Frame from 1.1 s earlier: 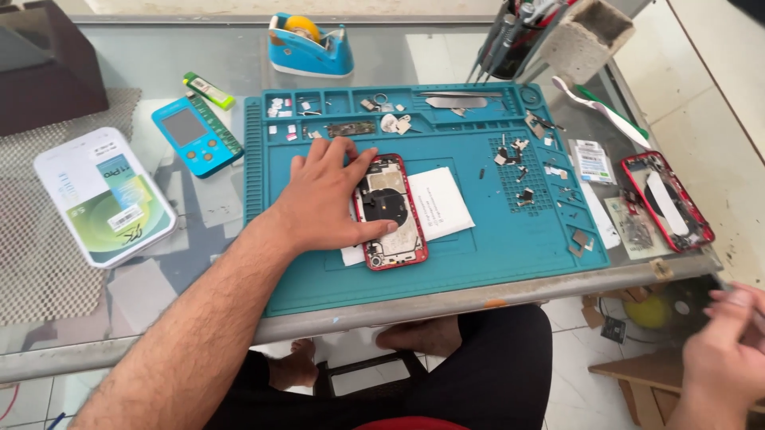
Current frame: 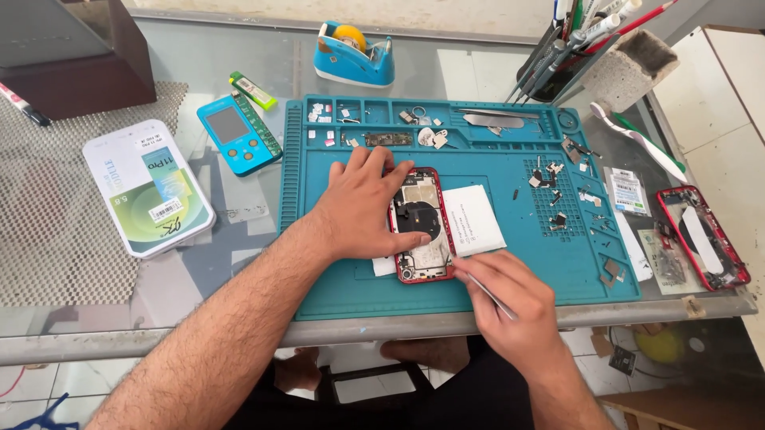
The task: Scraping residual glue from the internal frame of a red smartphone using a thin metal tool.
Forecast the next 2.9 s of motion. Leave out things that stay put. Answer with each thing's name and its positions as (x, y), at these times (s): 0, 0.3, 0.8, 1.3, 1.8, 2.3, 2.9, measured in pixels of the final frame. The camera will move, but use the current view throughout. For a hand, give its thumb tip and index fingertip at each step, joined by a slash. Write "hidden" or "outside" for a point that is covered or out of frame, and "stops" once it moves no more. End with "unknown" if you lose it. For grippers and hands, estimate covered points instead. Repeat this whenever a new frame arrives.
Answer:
thin metal scraping tool: (485, 290) (480, 305) (487, 293) (479, 300) (489, 281) (592, 292) (764, 358)
left hand: (429, 241)/(409, 166) (429, 243)/(409, 166) (430, 236)/(410, 160) (427, 235)/(409, 164) (427, 236)/(409, 164) (428, 231)/(411, 160) (423, 217)/(408, 158)
right hand: (462, 276)/(454, 266) (456, 281)/(449, 272) (465, 277)/(462, 266) (460, 279)/(453, 267) (465, 270)/(458, 260) (577, 288)/(574, 272) (750, 345)/(757, 334)

